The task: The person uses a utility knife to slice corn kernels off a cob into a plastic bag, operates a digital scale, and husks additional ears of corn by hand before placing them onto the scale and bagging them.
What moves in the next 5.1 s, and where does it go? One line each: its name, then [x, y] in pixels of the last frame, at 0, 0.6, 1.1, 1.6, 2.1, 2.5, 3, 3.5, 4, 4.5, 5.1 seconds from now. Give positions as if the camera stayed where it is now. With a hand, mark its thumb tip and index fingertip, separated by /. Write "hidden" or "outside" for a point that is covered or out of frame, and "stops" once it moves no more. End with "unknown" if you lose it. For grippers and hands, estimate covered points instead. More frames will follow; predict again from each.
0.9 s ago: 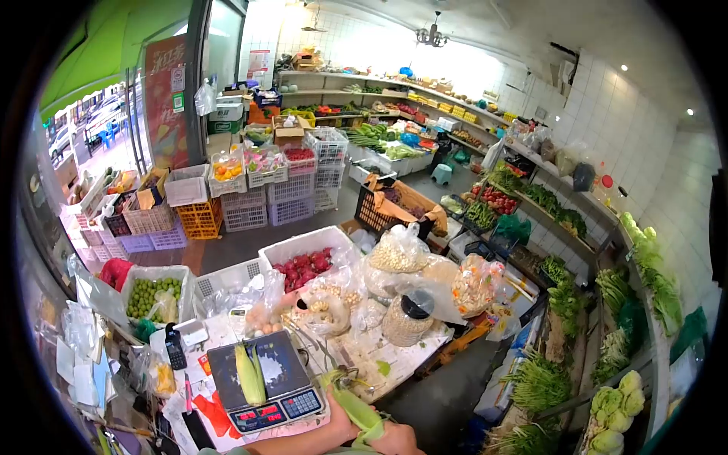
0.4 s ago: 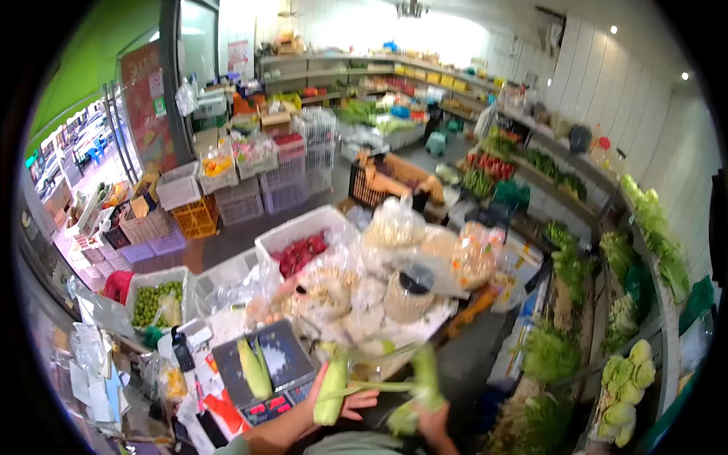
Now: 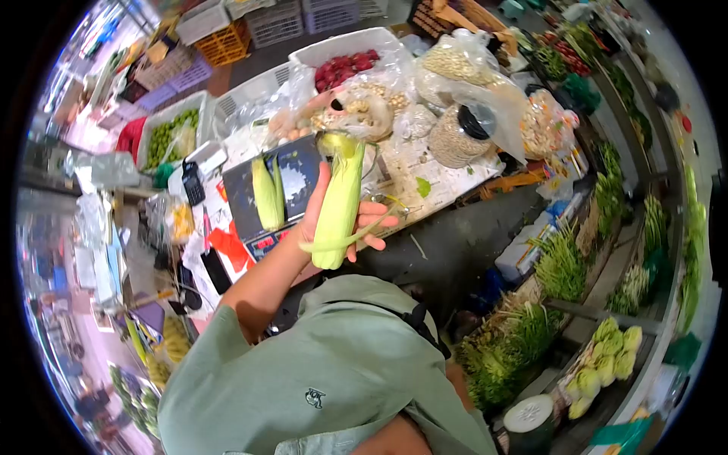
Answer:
pale green ear of corn: [339, 205] [375, 243] [367, 278] [361, 263] [306, 282] [318, 288] [326, 187] [285, 181] stops
thin strip of corn husk with silk: hidden [426, 224] [451, 268] [447, 316] hidden hidden hidden hidden hidden hidden hidden
clear plastic bag: hidden hidden hidden hidden hidden hidden [91, 172] [91, 172] [91, 172] [88, 173] [80, 192]
left hand: [316, 164]/[383, 206] [398, 239]/[395, 247] [382, 290]/[363, 275] [376, 266]/[371, 260] [320, 267]/[316, 269] [312, 281]/[315, 280] [262, 298]/[264, 298] [213, 299]/[214, 299] [288, 349]/[291, 351] [286, 340]/[287, 340] [260, 339]/[261, 340]
right hand: [441, 356]/[456, 355] [424, 247]/[438, 219] [466, 269]/[468, 280] [450, 297]/[456, 301] [434, 280]/[438, 282] [371, 256]/[366, 252] [304, 193]/[317, 187] [255, 153]/[263, 134] [102, 189]/[98, 173] [91, 179]/[102, 178] [100, 210]/[112, 203]

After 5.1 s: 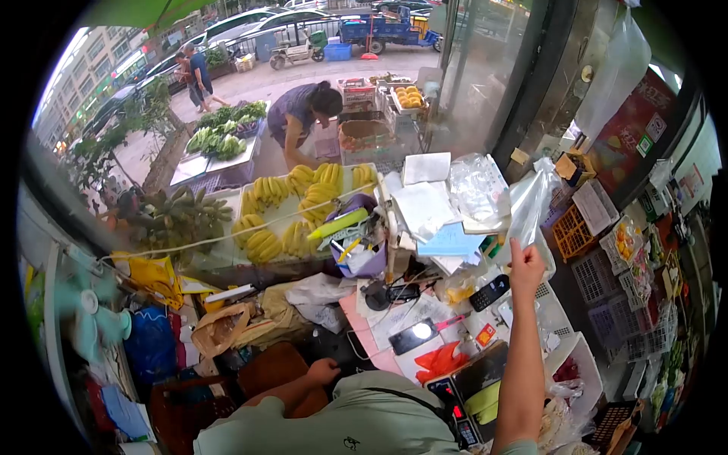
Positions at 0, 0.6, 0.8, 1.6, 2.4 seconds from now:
pale green ear of corn: [491, 411] [491, 411] [491, 411] [491, 411] [511, 397]
clear plastic bag: [530, 205] [452, 376] [458, 390] [486, 429] [420, 371]
left hand: [340, 370]/[335, 366] [418, 385]/[419, 380] [427, 401]/[425, 397] [478, 418]/[481, 406] [409, 335]/[407, 332]
right hand: [514, 244]/[521, 264] [419, 417]/[431, 409] [443, 408]/[447, 407] [503, 438]/[519, 436] [490, 392]/[519, 400]

